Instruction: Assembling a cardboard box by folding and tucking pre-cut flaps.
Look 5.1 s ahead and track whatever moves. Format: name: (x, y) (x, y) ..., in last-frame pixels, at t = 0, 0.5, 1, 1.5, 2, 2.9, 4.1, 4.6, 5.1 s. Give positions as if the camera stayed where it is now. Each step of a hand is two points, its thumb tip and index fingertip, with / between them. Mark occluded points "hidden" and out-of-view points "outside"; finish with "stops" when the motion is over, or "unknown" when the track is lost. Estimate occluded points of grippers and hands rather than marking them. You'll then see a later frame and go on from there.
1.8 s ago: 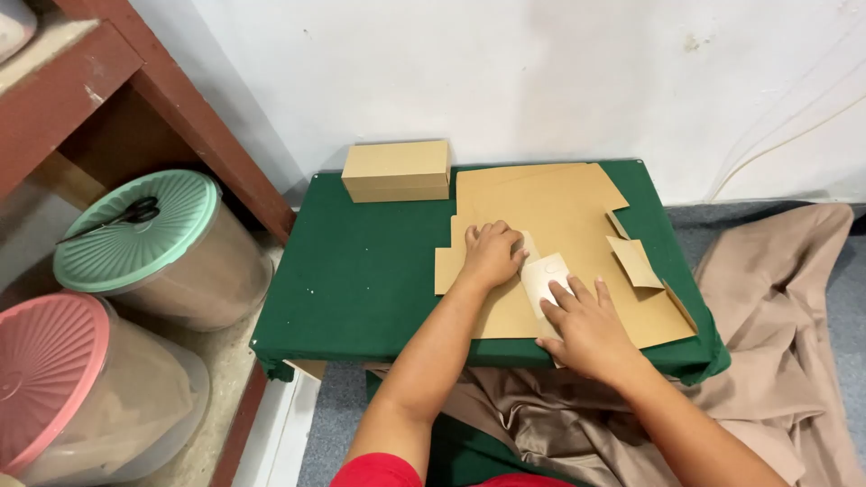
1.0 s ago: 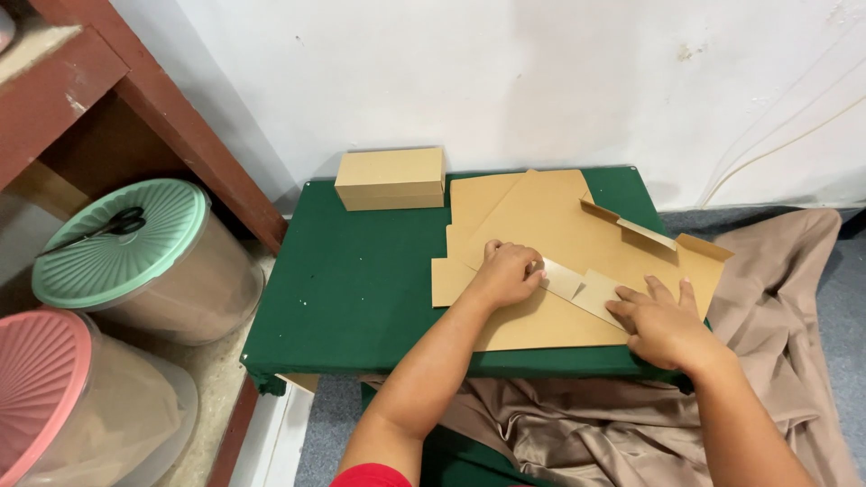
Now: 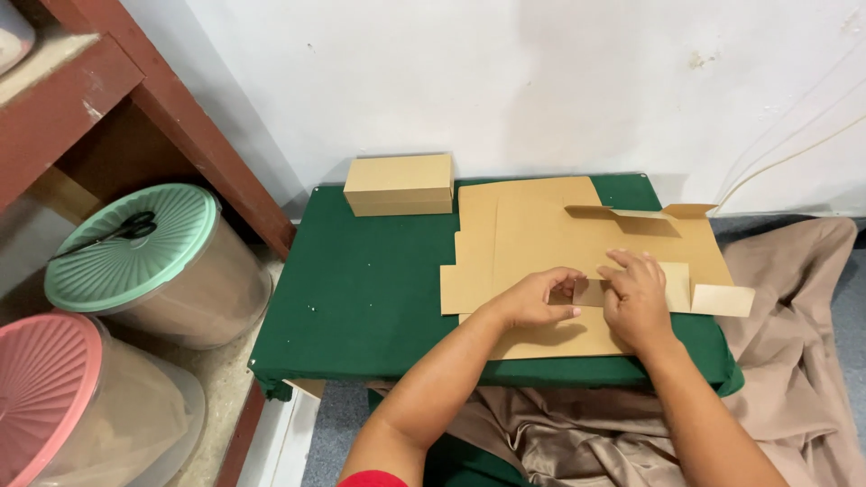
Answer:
left hand: (579, 313)/(586, 280) (520, 275)/(522, 261) (519, 274)/(524, 265) (535, 287)/(531, 278) (530, 280)/(525, 282) (525, 289)/(518, 279) (526, 291)/(520, 277) (518, 284)/(517, 278) (515, 285)/(515, 280)
right hand: (616, 285)/(601, 273) (563, 324)/(562, 298) (564, 310)/(566, 299) (570, 283)/(573, 291) (566, 291)/(571, 290) (561, 291)/(571, 288) (568, 313)/(560, 305) (531, 323)/(529, 305) (518, 320)/(510, 304)

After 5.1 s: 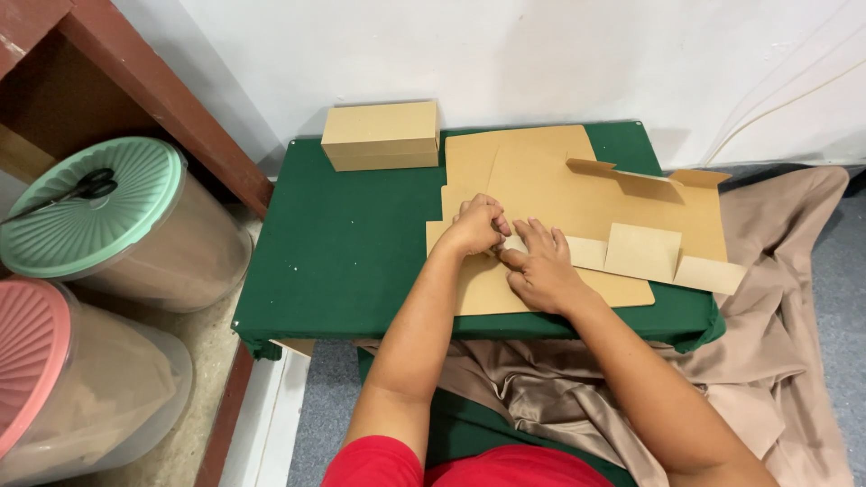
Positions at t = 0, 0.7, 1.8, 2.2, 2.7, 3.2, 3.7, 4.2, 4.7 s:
left hand: (505, 240)/(505, 236) (504, 240)/(507, 235) (506, 275)/(523, 240) (513, 282)/(526, 239) (514, 255)/(505, 247) (507, 253)/(501, 247) (506, 255)/(501, 244) (505, 249)/(499, 243) (492, 243)/(495, 237)
right hand: (509, 276)/(500, 260) (529, 273)/(530, 266) (571, 256)/(557, 242) (567, 261)/(539, 254) (567, 261)/(542, 254) (569, 263)/(538, 254) (553, 278)/(521, 267) (526, 276)/(502, 266) (507, 280)/(477, 277)

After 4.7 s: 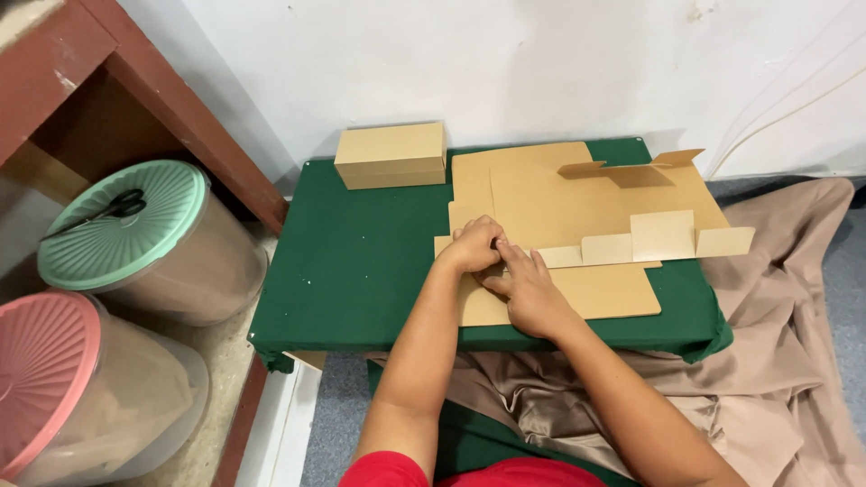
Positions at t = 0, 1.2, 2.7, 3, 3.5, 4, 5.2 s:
brown die-cut cardboard box blank with folded flaps: (605, 216) (548, 237) (598, 243) (602, 243) (587, 226) (561, 220) (555, 212)
left hand: (499, 255)/(502, 249) (490, 223)/(481, 207) (536, 262)/(543, 253) (532, 270)/(547, 256) (531, 257)/(553, 220) (509, 255)/(517, 254) (561, 265)/(593, 258)
right hand: (514, 289)/(485, 287) (586, 329)/(588, 337) (552, 329)/(563, 295) (579, 314)/(583, 307) (656, 302)/(632, 291) (635, 282)/(627, 275) (623, 255)/(629, 264)

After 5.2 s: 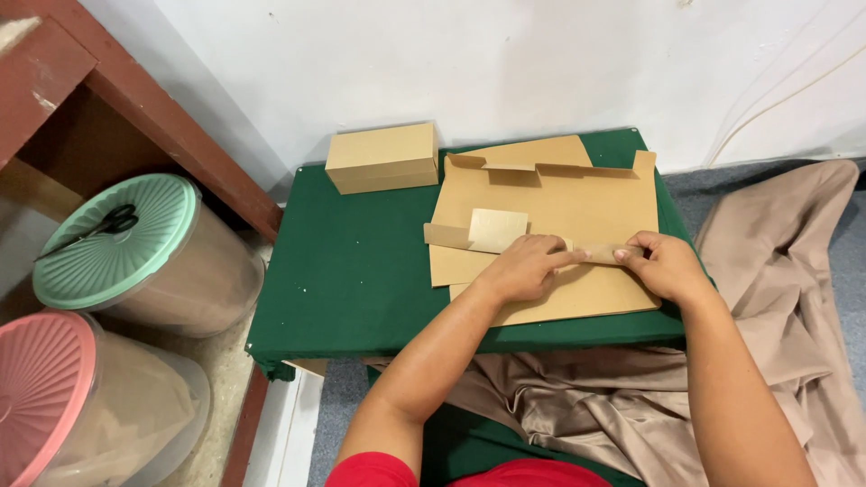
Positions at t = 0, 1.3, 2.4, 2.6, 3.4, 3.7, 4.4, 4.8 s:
left hand: (556, 266)/(588, 258) (566, 270)/(585, 260) (572, 279)/(573, 272) (572, 277)/(573, 272) (570, 278)/(573, 271) (564, 283)/(571, 253) (565, 286)/(571, 263) (565, 284)/(568, 269)
right hand: (620, 253)/(626, 262) (619, 264)/(627, 254) (591, 271)/(611, 253) (603, 271)/(619, 251) (623, 272)/(636, 243) (597, 275)/(628, 236) (571, 271)/(619, 231) (588, 271)/(613, 233)

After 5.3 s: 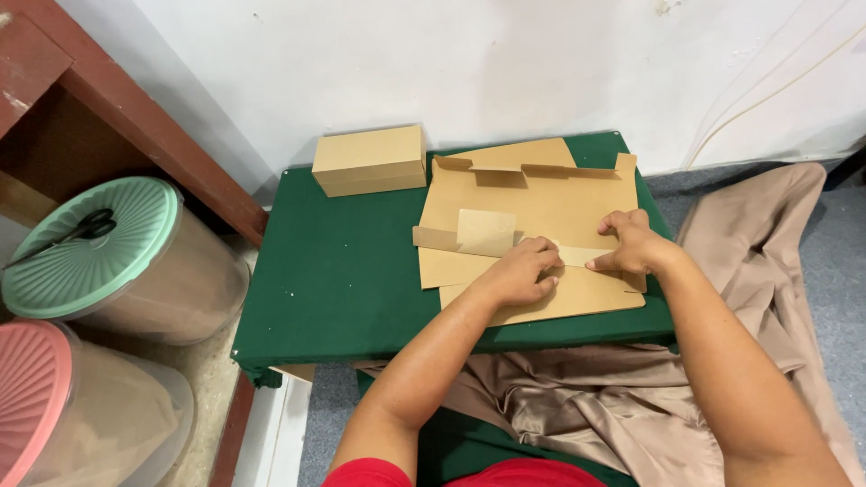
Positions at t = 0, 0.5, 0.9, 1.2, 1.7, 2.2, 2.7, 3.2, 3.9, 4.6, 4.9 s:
left hand: (556, 280)/(558, 268) (556, 281)/(559, 268) (556, 280)/(558, 268) (556, 280)/(557, 269) (568, 289)/(576, 265) (575, 291)/(579, 264) (591, 284)/(590, 270) (592, 290)/(620, 268) (600, 290)/(620, 275) (595, 291)/(616, 263) (595, 289)/(613, 254)
right hand: (592, 268)/(605, 234) (603, 272)/(607, 238) (614, 271)/(611, 240) (621, 275)/(613, 246) (657, 256)/(657, 252) (651, 280)/(640, 263) (645, 281)/(638, 266) (643, 263)/(645, 262) (637, 269)/(641, 248) (638, 274)/(647, 244) (635, 276)/(637, 269)

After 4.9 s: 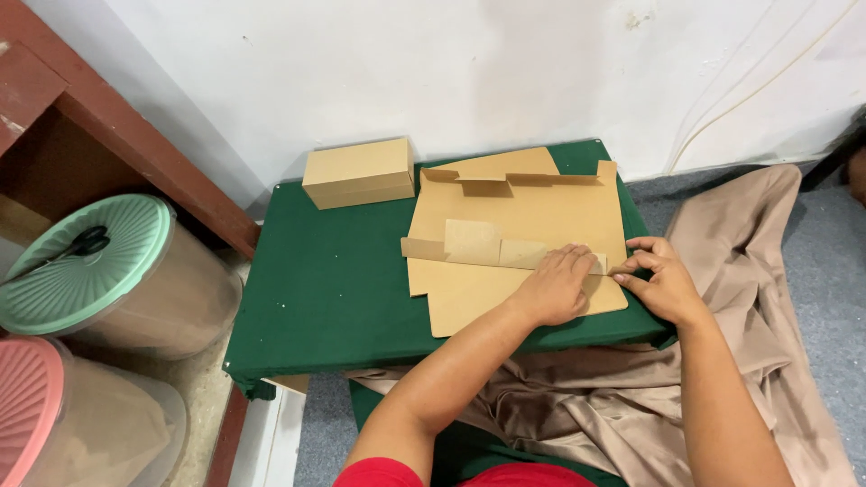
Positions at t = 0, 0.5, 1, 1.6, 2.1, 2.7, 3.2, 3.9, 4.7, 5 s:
brown die-cut cardboard box blank with folded flaps: (518, 226) (527, 230) (561, 224) (528, 240) (526, 243) (535, 238) (533, 236) (532, 221) stops
left hand: (577, 293)/(593, 259) (580, 286)/(602, 266) (599, 293)/(594, 297) (481, 301)/(485, 305) (502, 322)/(494, 319) (491, 313)/(491, 308) (509, 339)/(501, 302) (497, 306)/(491, 299) (504, 282)/(490, 285) (503, 278)/(490, 281)
right hand: (615, 280)/(617, 273) (644, 261)/(636, 261) (641, 261)/(632, 244) (632, 285)/(617, 259) (629, 276)/(615, 265) (633, 283)/(631, 287) (633, 285)/(624, 277) (606, 292)/(615, 283) (595, 273)/(610, 277) (596, 269)/(609, 274)

